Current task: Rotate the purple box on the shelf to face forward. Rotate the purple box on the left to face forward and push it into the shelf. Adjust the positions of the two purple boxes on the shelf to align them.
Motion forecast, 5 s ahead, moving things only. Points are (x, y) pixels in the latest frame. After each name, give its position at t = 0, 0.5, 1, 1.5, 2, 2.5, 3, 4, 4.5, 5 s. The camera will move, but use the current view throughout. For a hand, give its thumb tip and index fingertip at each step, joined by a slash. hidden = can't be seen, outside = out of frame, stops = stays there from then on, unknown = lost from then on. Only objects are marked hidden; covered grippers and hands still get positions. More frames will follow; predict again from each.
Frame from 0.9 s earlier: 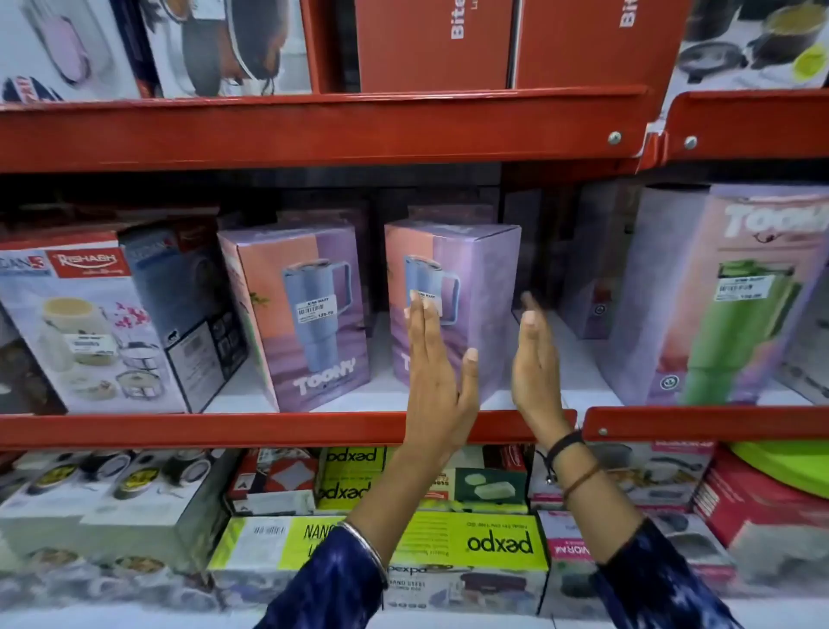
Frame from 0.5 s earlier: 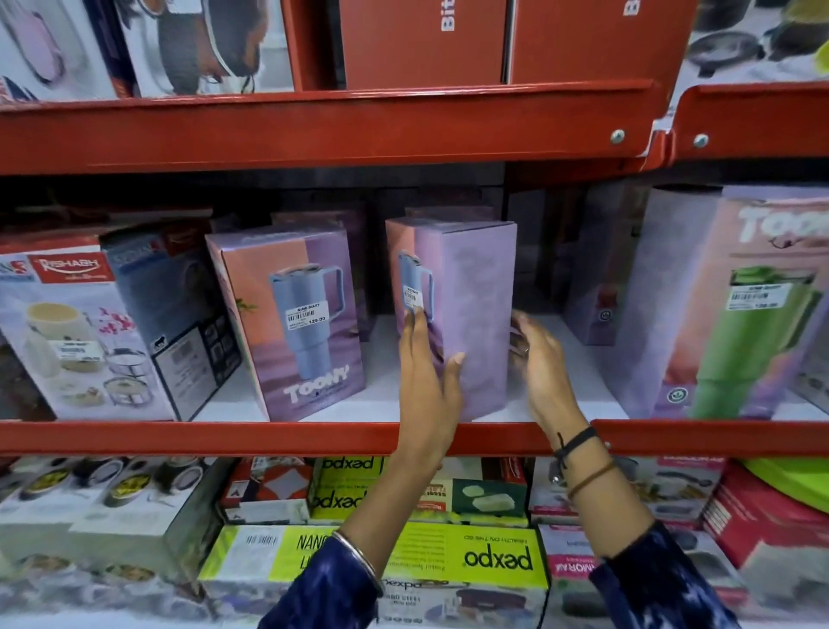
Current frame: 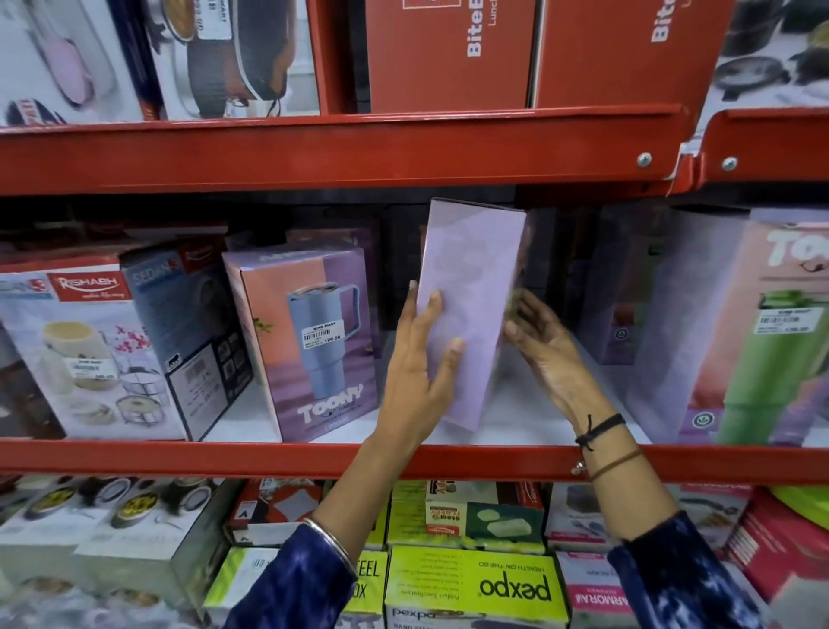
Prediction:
purple Toony tumbler box: (469, 314) (478, 323) (470, 334) stops
purple Toony tumbler box: (306, 341) (306, 341) (306, 341) (306, 341) (301, 334) (303, 321) (298, 326) (294, 342) (283, 354) (287, 351)
left hand: (460, 336)/(440, 291) (435, 354)/(413, 299) (424, 364)/(407, 315) (280, 379)/(271, 333) (246, 333)/(248, 308) (223, 331)/(259, 309) (193, 301)/(244, 296) (184, 360)/(233, 326) (135, 395)/(211, 345) (283, 391)/(300, 333)
right hand: (501, 329)/(511, 294) (514, 340)/(531, 318) (509, 352)/(533, 334) (347, 372)/(367, 332) (265, 393)/(317, 342) (280, 358)/(353, 300) (288, 349)/(364, 290) (358, 347)/(357, 345) (373, 376)/(357, 367) (507, 378)/(473, 358)

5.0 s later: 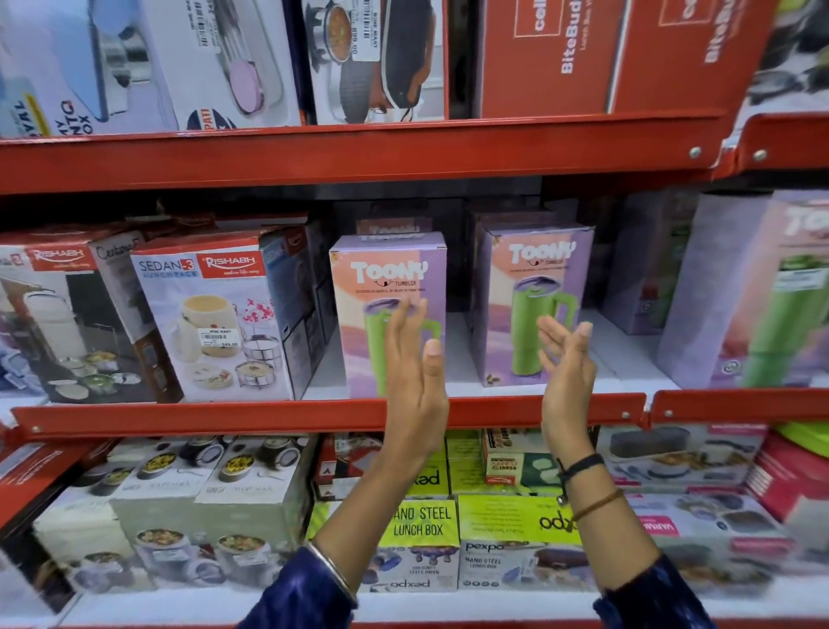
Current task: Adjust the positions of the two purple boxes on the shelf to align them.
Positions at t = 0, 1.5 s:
left hand: (432, 335)/(426, 295) (494, 335)/(484, 311)
right hand: (585, 329)/(545, 320) (642, 326)/(586, 327)

